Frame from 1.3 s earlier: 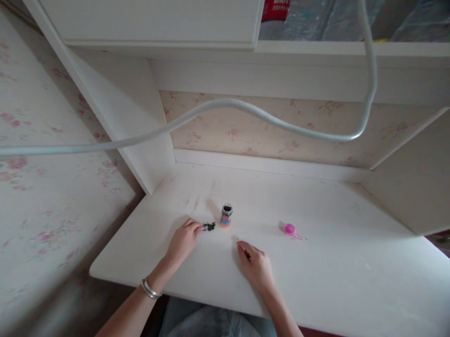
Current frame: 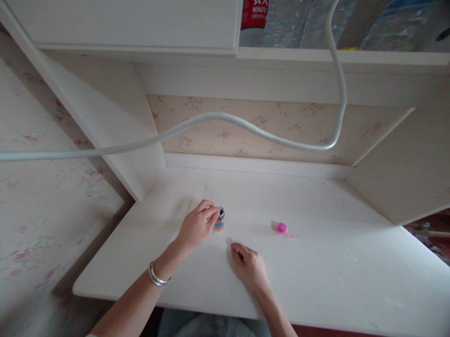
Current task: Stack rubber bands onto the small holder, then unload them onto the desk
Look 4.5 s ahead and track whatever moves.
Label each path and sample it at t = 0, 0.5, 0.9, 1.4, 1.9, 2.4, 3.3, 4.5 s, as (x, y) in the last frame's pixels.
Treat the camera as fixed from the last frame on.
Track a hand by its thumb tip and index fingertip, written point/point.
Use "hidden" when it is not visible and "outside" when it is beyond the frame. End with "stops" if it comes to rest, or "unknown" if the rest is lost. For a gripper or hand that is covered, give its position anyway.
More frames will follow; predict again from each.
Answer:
black rubber band: hidden hidden hidden hidden hidden hidden (206, 234) (221, 209)
left hand: (218, 213)/(222, 213) (218, 212)/(220, 212) (218, 211)/(220, 212) (215, 211)/(219, 210) (206, 216)/(218, 210) (179, 244)/(186, 239) (183, 246)/(187, 243) (185, 245)/(188, 243)
right hand: (236, 249)/(230, 248) (236, 250)/(230, 249) (236, 250)/(230, 249) (236, 250)/(230, 249) (236, 250)/(230, 249) (213, 248)/(211, 244) (211, 237)/(210, 243) (227, 211)/(224, 211)

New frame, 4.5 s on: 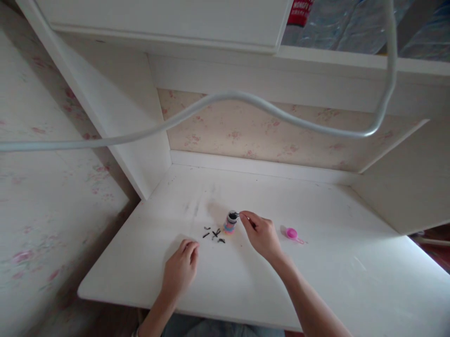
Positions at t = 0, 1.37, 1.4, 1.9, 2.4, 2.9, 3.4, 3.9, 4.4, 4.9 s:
black rubber band: (205, 235) (207, 237) (207, 237) (233, 216) hidden hidden hidden hidden hidden hidden
black rubber band: (221, 241) (221, 241) (221, 241) (221, 241) (221, 241) (221, 242) (231, 240) (234, 210) (231, 213) hidden
left hand: (195, 250)/(198, 247) (205, 237)/(206, 239) (205, 237)/(205, 239) (231, 217)/(231, 220) (225, 211)/(226, 212) (203, 246)/(205, 246) (206, 251)/(208, 251) (205, 252)/(209, 252) stops
right hand: (244, 217)/(239, 216) (242, 263)/(234, 263) (242, 263)/(234, 263) (242, 265)/(235, 266) (242, 265)/(235, 267) (227, 245)/(223, 246) (238, 243)/(233, 243) (240, 214)/(236, 213) (239, 221)/(232, 216) (242, 228)/(232, 218)

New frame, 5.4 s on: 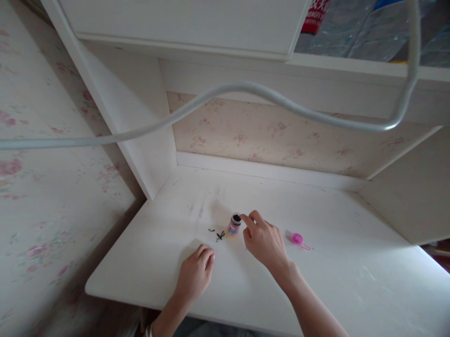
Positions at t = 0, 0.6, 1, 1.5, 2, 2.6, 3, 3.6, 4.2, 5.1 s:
small clear jar of colorful rubber bands: (234, 226) (234, 226) (234, 226) (234, 226) (234, 226) (234, 226) (233, 215) (228, 210) (230, 215) (234, 228)
black rubber band: (219, 237) (220, 237) (224, 236) (241, 215) hidden hidden hidden hidden hidden hidden
black rubber band: hidden hidden hidden hidden (222, 235) (222, 235) (222, 234) (247, 215) (250, 221) (239, 220)
left hand: (212, 255)/(216, 257) (218, 242)/(217, 242) (218, 238)/(219, 238) (238, 216)/(237, 217) (229, 217)/(229, 218) (206, 251)/(209, 251) (206, 249)/(209, 248) (222, 210)/(218, 209) (232, 207)/(228, 195) (240, 232)/(241, 220)
right hand: (251, 228)/(241, 217) (261, 261)/(255, 259) (262, 266)/(255, 263) (263, 265)/(255, 264) (263, 266)/(255, 264) (225, 245)/(222, 247) (226, 239)/(223, 242) (251, 220)/(248, 221) (254, 225)/(250, 228) (241, 220)/(240, 218)

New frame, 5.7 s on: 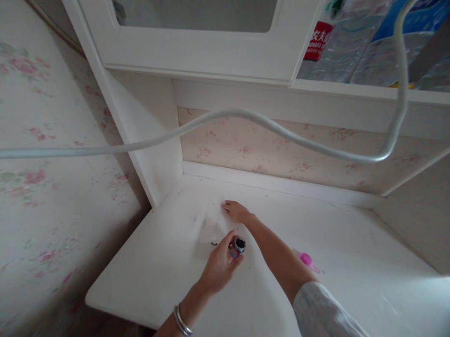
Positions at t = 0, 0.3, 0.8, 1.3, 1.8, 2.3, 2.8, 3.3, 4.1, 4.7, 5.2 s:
small bunch of black rubber bands: (232, 211) (233, 214) (246, 237) (242, 241) (242, 242) (246, 244) (248, 243) (248, 244) hidden hidden hidden
left hand: (242, 256)/(235, 231) (239, 256)/(233, 233) (240, 259)/(238, 244) (240, 259)/(238, 244) (239, 258)/(238, 244) (242, 259)/(242, 244) (244, 259)/(242, 244) (244, 258)/(242, 244) (242, 260)/(242, 246) (244, 259)/(243, 244) (214, 256)/(217, 246)
right hand: (228, 212)/(222, 207) (235, 214)/(231, 216) (250, 233)/(244, 233) (248, 245)/(239, 242) (242, 254)/(238, 248) (239, 251)/(240, 248) (249, 255)/(243, 244) (247, 254)/(245, 235) (244, 254)/(240, 246) (250, 256)/(249, 239) (254, 279)/(261, 255)

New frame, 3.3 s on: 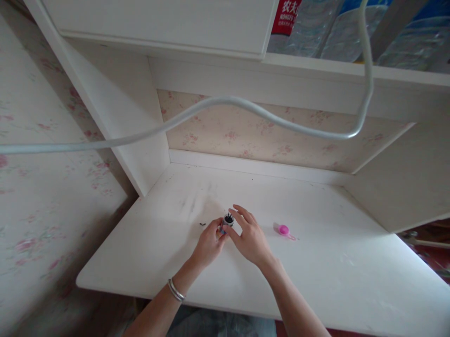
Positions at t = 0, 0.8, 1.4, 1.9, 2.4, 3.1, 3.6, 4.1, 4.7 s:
black rubber band: hidden hidden hidden (211, 237) (215, 235) (233, 217) hidden hidden hidden
left hand: (228, 232)/(227, 221) (227, 234)/(227, 222) (228, 233)/(227, 220) (201, 233)/(204, 225) (211, 237)/(212, 242) (230, 217)/(229, 218) (201, 230)/(201, 231) (194, 231)/(195, 230) (198, 225)/(200, 228)
right hand: (230, 226)/(228, 211) (227, 227)/(224, 222) (232, 228)/(232, 214) (238, 248)/(244, 228) (243, 250)/(242, 240) (247, 248)/(243, 241) (238, 254)/(233, 251) (210, 237)/(211, 230) (211, 239)/(207, 238)

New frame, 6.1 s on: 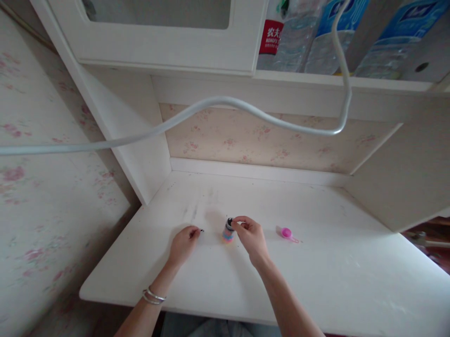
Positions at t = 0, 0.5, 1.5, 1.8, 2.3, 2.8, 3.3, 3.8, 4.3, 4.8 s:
pink lid with loop: (286, 232) (286, 232) (286, 232) (286, 232) (285, 232) (265, 227) (235, 214) (231, 220) (231, 226) (233, 223)
black rubber band: (202, 230) (218, 221) (232, 221) hidden hidden hidden hidden hidden hidden hidden
left hand: (198, 230)/(201, 233) (214, 222)/(214, 222) (230, 220)/(232, 221) (230, 222)/(233, 222) (231, 232)/(233, 223) (230, 234)/(231, 218) (236, 236)/(232, 222) (233, 235)/(232, 226) (233, 238)/(234, 228) (234, 240)/(235, 230)
right hand: (233, 222)/(232, 222) (234, 218)/(235, 220) (250, 240)/(248, 242) (274, 239)/(271, 239) (283, 233)/(284, 224) (262, 230)/(262, 219) (234, 219)/(237, 213) (230, 227)/(230, 224) (233, 230)/(228, 229) (229, 222)/(236, 225)

